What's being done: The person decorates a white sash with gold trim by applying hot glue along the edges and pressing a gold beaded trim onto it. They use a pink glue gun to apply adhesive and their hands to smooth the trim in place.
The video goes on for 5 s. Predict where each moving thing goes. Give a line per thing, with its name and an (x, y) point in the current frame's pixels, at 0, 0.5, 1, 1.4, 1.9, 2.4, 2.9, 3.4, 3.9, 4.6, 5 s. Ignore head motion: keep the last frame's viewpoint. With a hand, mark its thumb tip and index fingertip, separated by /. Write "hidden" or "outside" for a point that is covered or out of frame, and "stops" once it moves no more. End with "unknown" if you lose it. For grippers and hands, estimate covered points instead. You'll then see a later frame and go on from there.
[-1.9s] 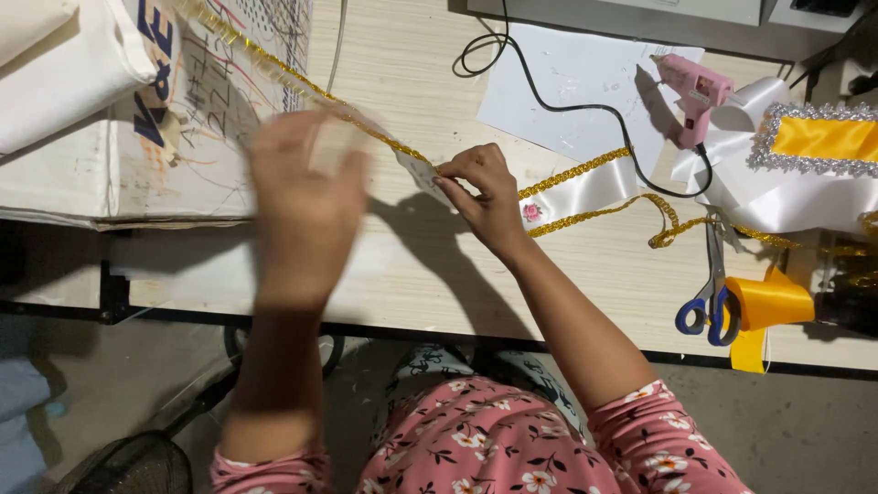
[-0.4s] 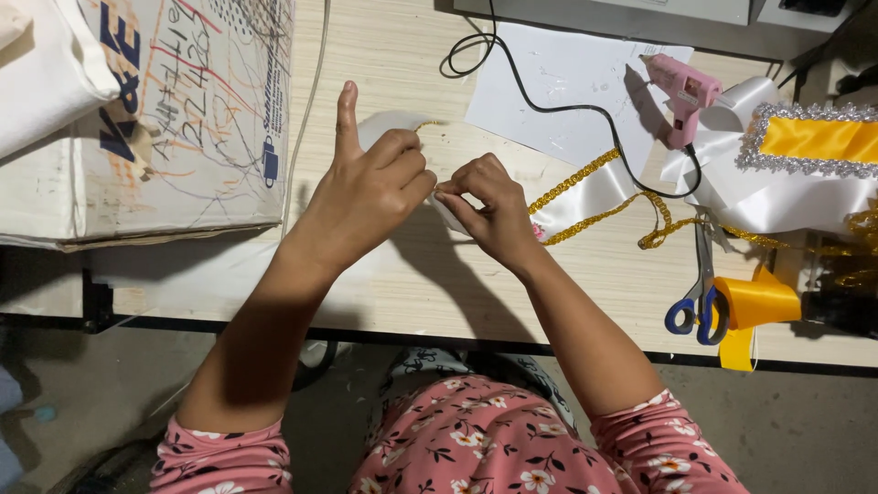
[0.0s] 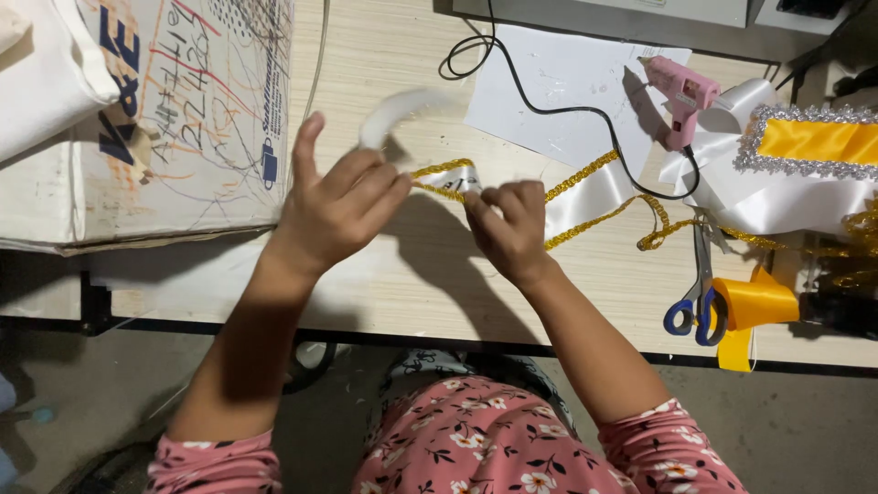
white satin sash with lettering: (453, 181) (446, 212) (440, 274) (444, 283) (469, 207) (566, 188) (576, 170) stops
gold beaded trim: (658, 213) (658, 213) (658, 213) (658, 213) (658, 213) (668, 247) (687, 219) stops
left hand: (401, 182)/(404, 178) (389, 240)/(392, 239) (353, 275)/(354, 269) (339, 272)/(339, 266) (374, 182)/(373, 188) (426, 158)/(428, 152) (454, 172)/(460, 169) (453, 175)/(464, 170) (484, 180)/(491, 172) stops
right hand: (463, 199)/(467, 194) (454, 237)/(452, 231) (540, 220)/(535, 211) (617, 224)/(662, 212) (605, 198)/(614, 201) (826, 208)/(825, 219) (511, 203)/(527, 199) (498, 186)/(505, 175) stops

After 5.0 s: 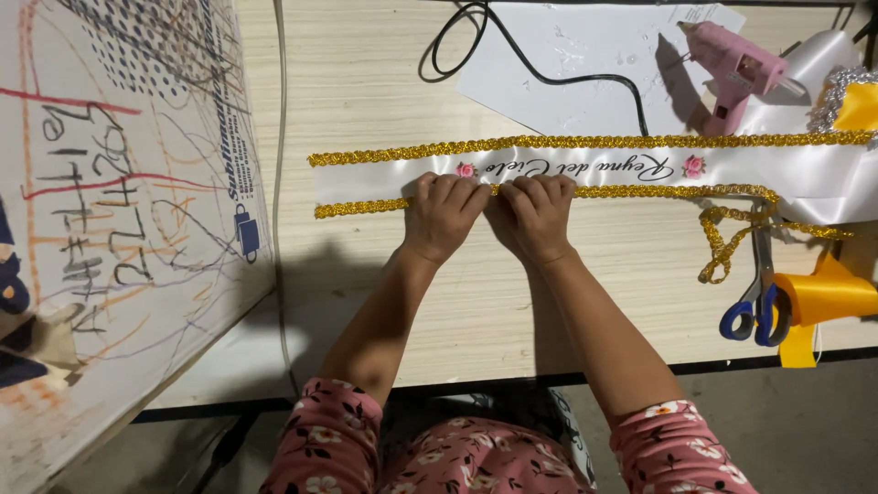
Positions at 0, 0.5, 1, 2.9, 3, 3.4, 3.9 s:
white satin sash with lettering: (579, 166) (582, 166) (579, 169) (575, 168) (572, 170) (563, 167) (558, 167)
pink hot glue gun: (735, 66) (735, 66) (735, 66) hidden hidden (604, 217) (547, 219)
gold beaded trim: (711, 226) (711, 226) (711, 226) (711, 226) (711, 226) (765, 221) (749, 225)
left hand: (478, 193)/(485, 186) (484, 195)/(485, 197) stops

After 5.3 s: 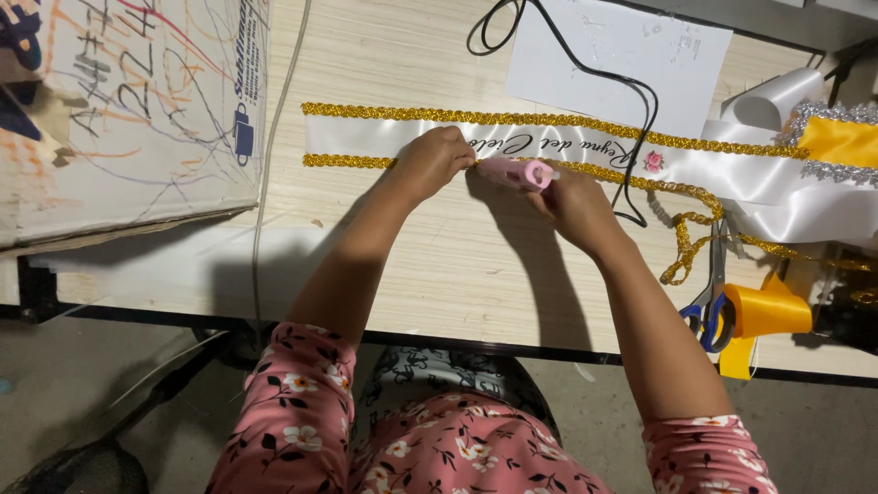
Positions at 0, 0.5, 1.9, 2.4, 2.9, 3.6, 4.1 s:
pink hot glue gun: (521, 174) (537, 178) (749, 49) (754, 41) stops
left hand: (472, 163)/(470, 160) (472, 165)/(472, 161) (448, 180)/(465, 162) (444, 179)/(465, 156) (444, 183)/(461, 162) (447, 186)/(460, 162) (451, 191)/(460, 162)
right hand: (526, 196)/(537, 188) (545, 203)/(549, 196) (724, 97)/(770, 66) (487, 179)/(492, 158) (494, 187)/(492, 164) (486, 187)/(484, 161) (489, 188)/(483, 159)

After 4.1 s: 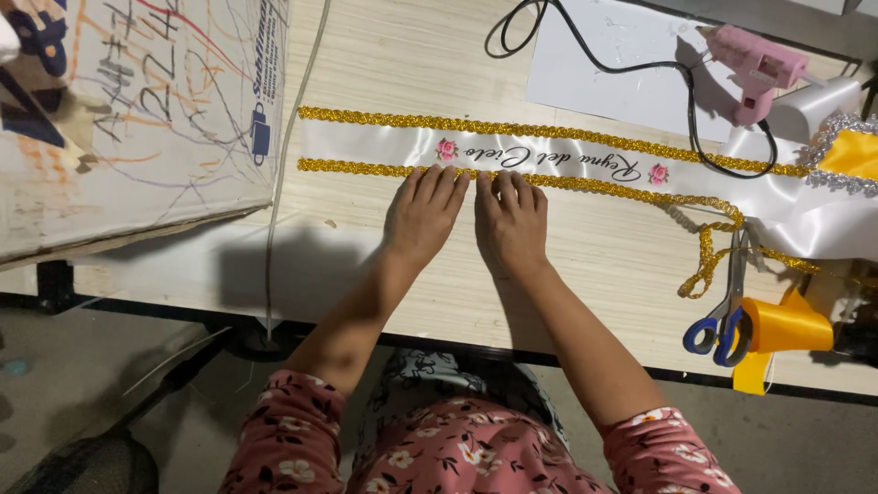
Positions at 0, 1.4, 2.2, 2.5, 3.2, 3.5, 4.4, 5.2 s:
white satin sash with lettering: (551, 158) (552, 160) (550, 158) (555, 160) (555, 160) (555, 160) (569, 169) (401, 163)
gold beaded trim: (708, 228) (715, 225) (722, 225) (722, 225) (722, 225) (722, 225) (752, 237) (701, 228)
left hand: (452, 203)/(463, 175) (452, 203)/(465, 170) (410, 130)/(412, 121) (418, 142)/(444, 146) (540, 277)/(549, 258) (453, 257)/(460, 247) (419, 140)/(423, 143) (249, 119)/(230, 121)
right hand: (491, 201)/(485, 172) (484, 196)/(485, 172) (558, 157)/(555, 165) (636, 133)/(607, 158) (557, 238)/(546, 249) (706, 217)/(683, 234) (604, 203)/(620, 187) (621, 187)/(631, 179)

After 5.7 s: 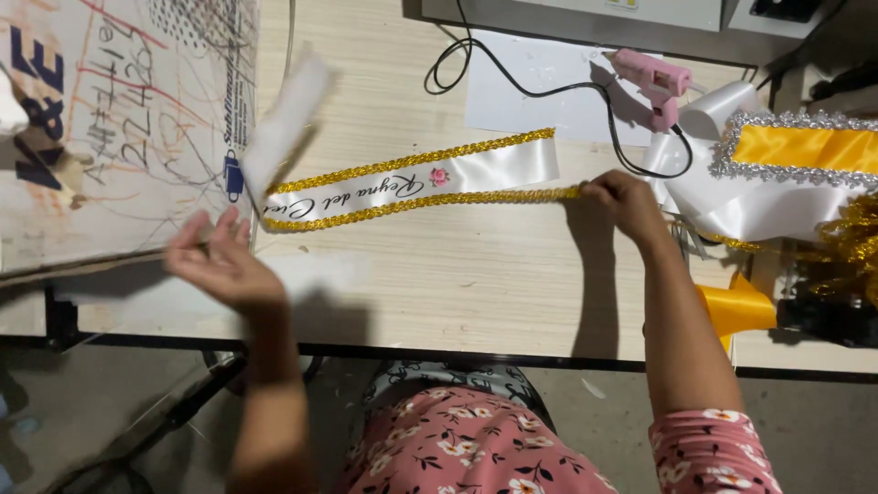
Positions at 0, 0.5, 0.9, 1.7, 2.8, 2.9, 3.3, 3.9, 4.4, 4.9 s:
white satin sash with lettering: (329, 196) (340, 180) (345, 170) (354, 153) (348, 159) (355, 152) (346, 146) (357, 147) (355, 141) (356, 138)
pink hot glue gun: (654, 80) (654, 80) (654, 80) (654, 80) (741, 41) (833, 31) (710, 93) (548, 151) (518, 168) (493, 164)
gold beaded trim: (569, 193) (568, 190) (557, 210) (585, 253) (553, 232) (553, 225) (528, 224) (501, 225) (484, 215) (483, 210)
left hand: (227, 230)/(208, 225) (299, 179)/(301, 157) (428, 219)/(431, 206) (520, 196)/(512, 191) (450, 190)/(436, 192) (449, 181)/(435, 186) (417, 189)/(426, 176) (433, 183)/(418, 181) (422, 174)/(419, 174) (424, 172)/(421, 171)
right hand: (586, 190)/(589, 188) (586, 184)/(589, 189) (578, 214)/(576, 215) (497, 241)/(497, 233) (723, 84)/(749, 52) (773, 71)/(810, 57) (681, 130)/(685, 89) (551, 169)/(545, 160) (523, 182)/(523, 176) (500, 177)/(503, 178)

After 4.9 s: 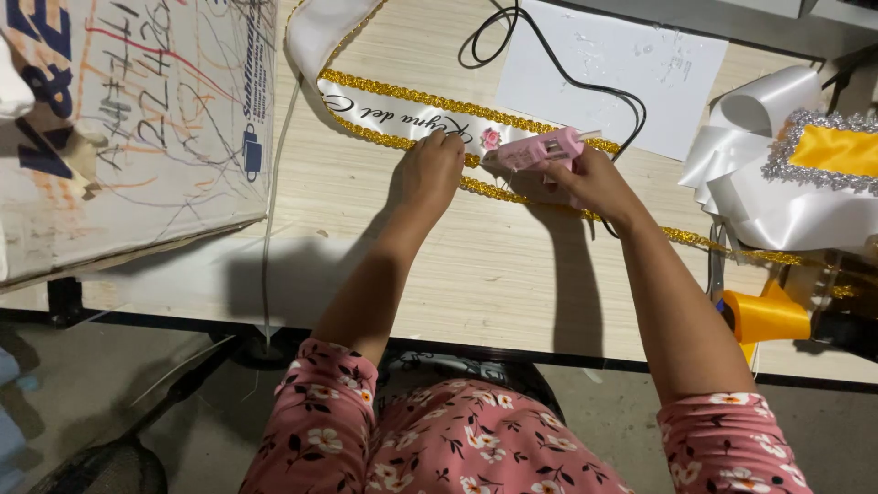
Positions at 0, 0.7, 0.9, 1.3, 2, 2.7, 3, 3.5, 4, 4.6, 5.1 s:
pink hot glue gun: (542, 152) (526, 146) (526, 147) (539, 146) (570, 155) (595, 164) (602, 165) (654, 164) (733, 94) (742, 95) (742, 95)
gold beaded trim: (528, 202) (530, 201) (530, 201) (533, 199) (545, 203) (552, 206) (556, 206) (560, 211) (576, 211) (584, 231) (561, 204)
left hand: (460, 155)/(457, 153) (459, 154)/(456, 154) (458, 155)/(456, 155) (459, 156)/(456, 155) (460, 156)/(457, 155) (460, 155)/(457, 153) (460, 157)/(455, 155) (458, 156)/(454, 156) (473, 163)/(462, 151) (478, 164)/(472, 151) (473, 184)/(478, 166)
right hand: (544, 165)/(545, 166) (532, 162)/(535, 161) (530, 163)/(539, 163) (542, 164)/(552, 164) (572, 172)/(578, 167) (597, 183)/(602, 177) (600, 184)/(608, 178) (651, 183)/(648, 177) (702, 125)/(719, 116) (506, 193)/(509, 185) (568, 212)/(573, 199)

